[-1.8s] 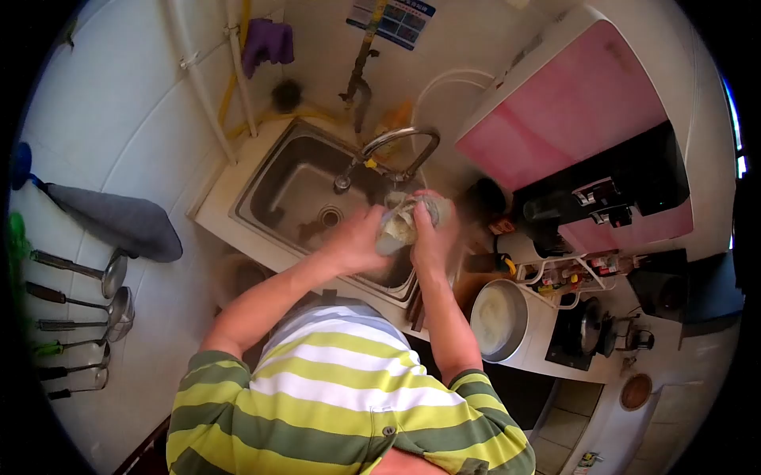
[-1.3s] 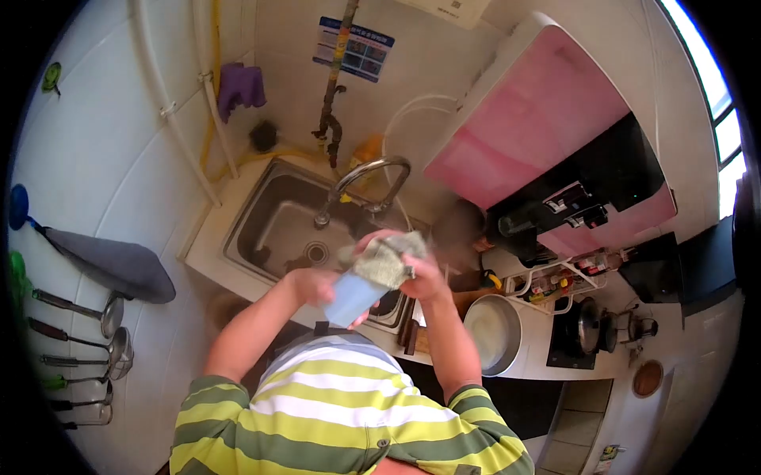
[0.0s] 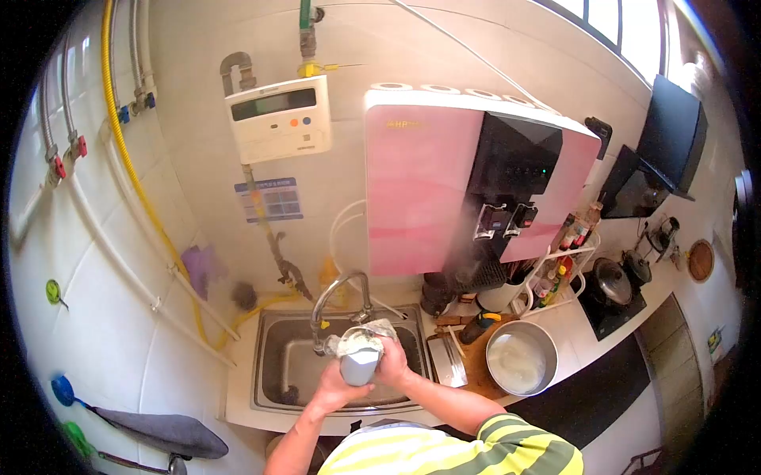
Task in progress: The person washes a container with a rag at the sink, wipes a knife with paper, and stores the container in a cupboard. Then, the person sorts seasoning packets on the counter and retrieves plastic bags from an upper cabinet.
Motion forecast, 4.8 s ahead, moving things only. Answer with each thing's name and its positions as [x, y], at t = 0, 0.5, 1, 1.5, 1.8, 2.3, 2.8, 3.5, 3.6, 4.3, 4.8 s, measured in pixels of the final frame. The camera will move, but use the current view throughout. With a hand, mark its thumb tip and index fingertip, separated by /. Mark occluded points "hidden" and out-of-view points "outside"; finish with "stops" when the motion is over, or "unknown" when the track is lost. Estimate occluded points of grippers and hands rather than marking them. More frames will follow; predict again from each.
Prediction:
light blue hexagonal container: [359, 361] [356, 336] [347, 354] [365, 347] [366, 341] [366, 347] [372, 320] [364, 342] [379, 331] [353, 365] [345, 372]
pale green rag: [363, 340] [373, 344] [369, 343] [349, 363] [333, 350] [339, 353] [347, 331] [345, 361] [357, 347] [366, 352] [356, 353]
left hand: [373, 385]/[364, 360] [371, 364]/[352, 338] [362, 371]/[355, 365] [299, 343]/[325, 322] [311, 346]/[351, 333] [272, 325]/[299, 304] [294, 342]/[334, 328] [348, 362]/[338, 336] [344, 371]/[339, 341] [305, 336]/[314, 327] [332, 344]/[332, 338]
right hand: [374, 334]/[358, 329] [346, 351]/[372, 304] [355, 349]/[352, 323] [376, 332]/[345, 334] [382, 330]/[353, 329] [378, 327]/[348, 325] [392, 309]/[358, 303] [388, 318]/[357, 319] [407, 311]/[371, 307] [356, 345]/[333, 353] [351, 350]/[340, 361]

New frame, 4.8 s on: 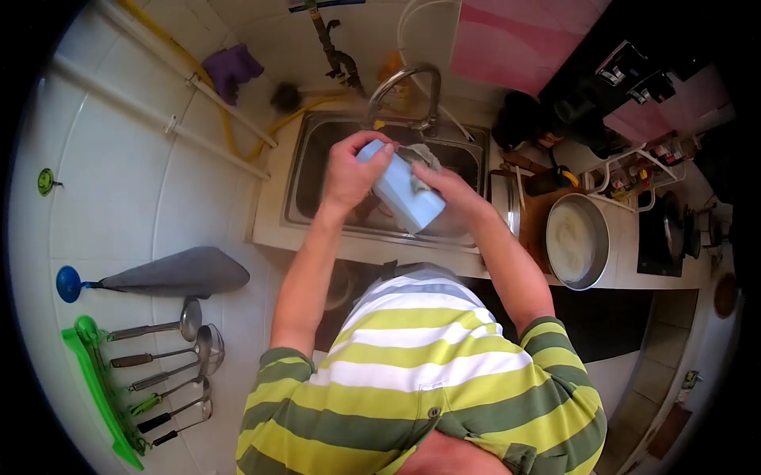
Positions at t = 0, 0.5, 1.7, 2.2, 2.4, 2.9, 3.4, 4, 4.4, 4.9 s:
light blue hexagonal container: [401, 188] [380, 176] [386, 187] [382, 191] [380, 192] [384, 200] [381, 196] [399, 211] [362, 192] [366, 195]
pale green rag: [420, 164] [401, 196] [432, 186] [416, 188] [410, 185] [405, 199] [410, 206] [391, 204] [372, 203] [388, 174]
left hand: [390, 146]/[391, 138] [382, 146]/[373, 148] [364, 136]/[372, 140] [376, 146]/[374, 144] [366, 141]/[368, 142] [354, 145]/[374, 154] [357, 137]/[374, 145] [380, 168]/[394, 165] [329, 147]/[355, 148] [323, 146]/[352, 150]
right hand: [415, 158]/[396, 172] [392, 206]/[397, 154] [420, 222]/[400, 160] [400, 214]/[397, 162] [424, 197]/[404, 154] [394, 203]/[390, 175] [401, 215]/[392, 171] [424, 145]/[405, 157] [369, 207]/[357, 154] [381, 163]/[362, 169]

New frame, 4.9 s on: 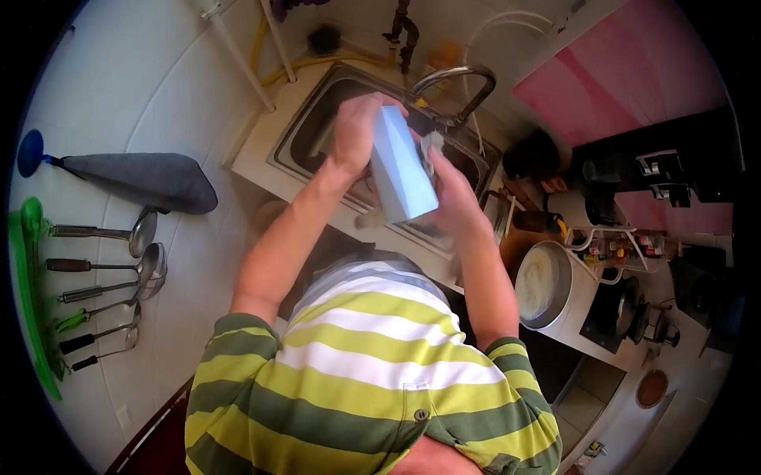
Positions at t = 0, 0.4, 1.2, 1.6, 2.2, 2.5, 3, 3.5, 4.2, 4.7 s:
light blue hexagonal container: [400, 165] [393, 157] [382, 148] [390, 153] [372, 159] [376, 153] [353, 126] [342, 135] [387, 150] [371, 122]
pale green rag: [428, 154] [428, 185] [453, 163] [506, 122] [478, 171] [393, 247] [399, 208] [381, 105] [400, 214] [416, 120]
left hand: [381, 97]/[404, 114] [364, 89]/[393, 99] [370, 105]/[394, 116] [371, 124]/[395, 129] [359, 119]/[383, 125] [361, 113]/[387, 121] [312, 87]/[331, 79] [336, 104]/[373, 98] [362, 108]/[364, 96] [340, 109]/[368, 104]
right hand: [431, 141]/[401, 138] [427, 174]/[405, 138] [469, 155]/[463, 135] [507, 146]/[532, 109] [506, 177]/[504, 147] [404, 226]/[391, 179] [402, 193]/[397, 159] [399, 158]/[398, 125] [406, 226]/[387, 181] [408, 195]/[417, 146]

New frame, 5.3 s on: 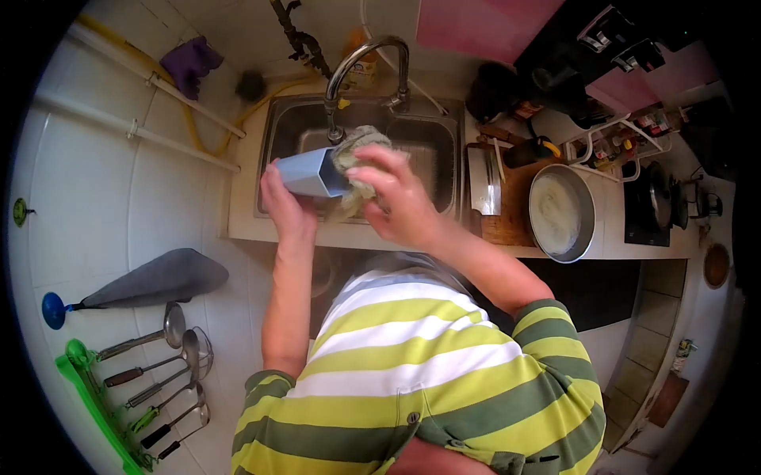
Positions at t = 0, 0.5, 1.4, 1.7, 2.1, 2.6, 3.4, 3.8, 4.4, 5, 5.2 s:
light blue hexagonal container: [312, 173] [336, 189] [345, 163] [350, 156] [345, 170] [341, 168] [340, 168] [309, 158] [255, 141] [188, 164] [190, 165]
pale green rag: [360, 160] [359, 184] [388, 167] hidden hidden hidden hidden [382, 171] [357, 184] [417, 159] [411, 162]
left hand: [269, 164]/[281, 155] [317, 173]/[342, 165] [315, 139]/[334, 133] [344, 137]/[330, 123] [322, 151]/[340, 141] [324, 157]/[323, 133] [329, 155]/[343, 141] [287, 166]/[304, 119] [224, 148]/[250, 100] [141, 191]/[166, 136] [144, 197]/[167, 140]
right hand: [373, 195]/[355, 170] [373, 185]/[352, 157] [383, 197]/[362, 184] [377, 194]/[357, 174] [379, 224]/[354, 193] [375, 199]/[354, 176] [377, 206]/[350, 177] [367, 213]/[343, 196] [373, 222]/[349, 185] [425, 177]/[408, 150] [418, 177]/[402, 152]

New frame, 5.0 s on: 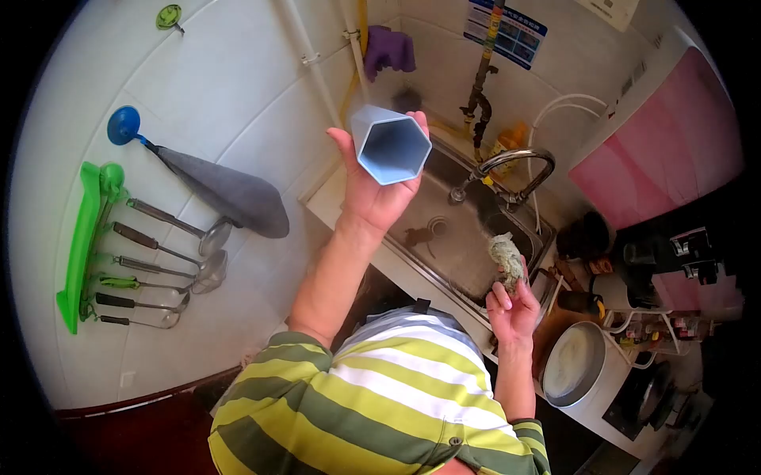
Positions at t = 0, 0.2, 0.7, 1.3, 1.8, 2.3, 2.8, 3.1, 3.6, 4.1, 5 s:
light blue hexagonal container: [390, 145] [386, 146] [372, 209] [354, 215] [361, 192] [380, 181] [396, 197] [404, 217] [456, 232] [465, 245] [525, 299]
pale green rag: [505, 258] [499, 257] [510, 278] [515, 270] [517, 265] [515, 263] [497, 294] [473, 279] stops
left hand: [328, 125]/[390, 108] [323, 131]/[383, 110] [391, 216]/[364, 197] [376, 220]/[360, 206] [329, 185]/[361, 182] [343, 168]/[383, 165] [377, 191]/[406, 190] [392, 196]/[416, 208] [448, 201]/[463, 224] [456, 226]/[470, 241] [525, 281]/[532, 289]
right hand: [522, 279]/[520, 252] [517, 276]/[515, 250] [521, 287]/[519, 268] [522, 273]/[521, 256] [534, 263]/[522, 252] [530, 265]/[523, 253] [501, 274]/[501, 269] [489, 276]/[490, 270] [478, 310]/[483, 308] [611, 329]/[610, 326] [650, 283]/[657, 276]

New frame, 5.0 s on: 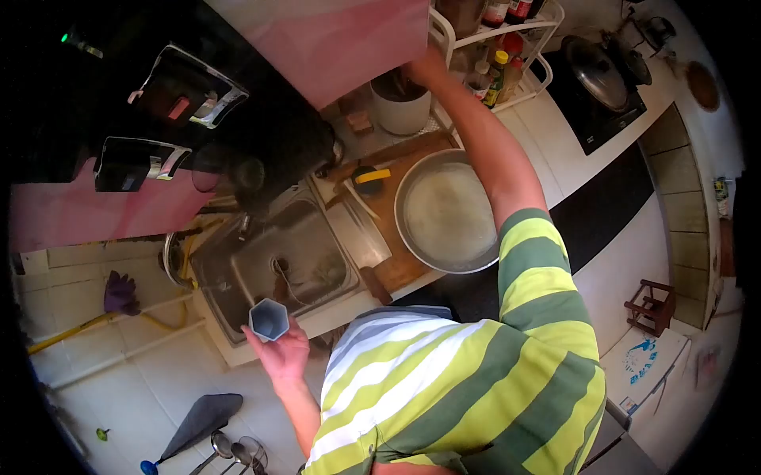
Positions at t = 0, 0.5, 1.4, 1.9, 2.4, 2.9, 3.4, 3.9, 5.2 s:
light blue hexagonal container: [269, 319] [275, 308] [209, 351] [205, 373] [206, 363] [209, 357] [205, 360] [208, 360] [214, 359]
black-handled knife: hidden [422, 61] [219, 392] [197, 408] [198, 397] [198, 390] [193, 390] [195, 386] [200, 384]
left hand: [244, 323]/[264, 305] [244, 308]/[267, 293] [191, 362]/[199, 339] [191, 382]/[194, 362] [190, 376]/[201, 344] [192, 369]/[199, 339] [188, 369]/[193, 344] [190, 368]/[194, 345] [195, 368]/[204, 343]
right hand: [403, 51]/[398, 37] [445, 49]/[446, 44] [253, 402]/[237, 410] [227, 418]/[208, 420] [231, 410]/[211, 408] [231, 403]/[210, 401] [229, 405]/[206, 401] [226, 396]/[205, 394] [216, 380]/[208, 383]

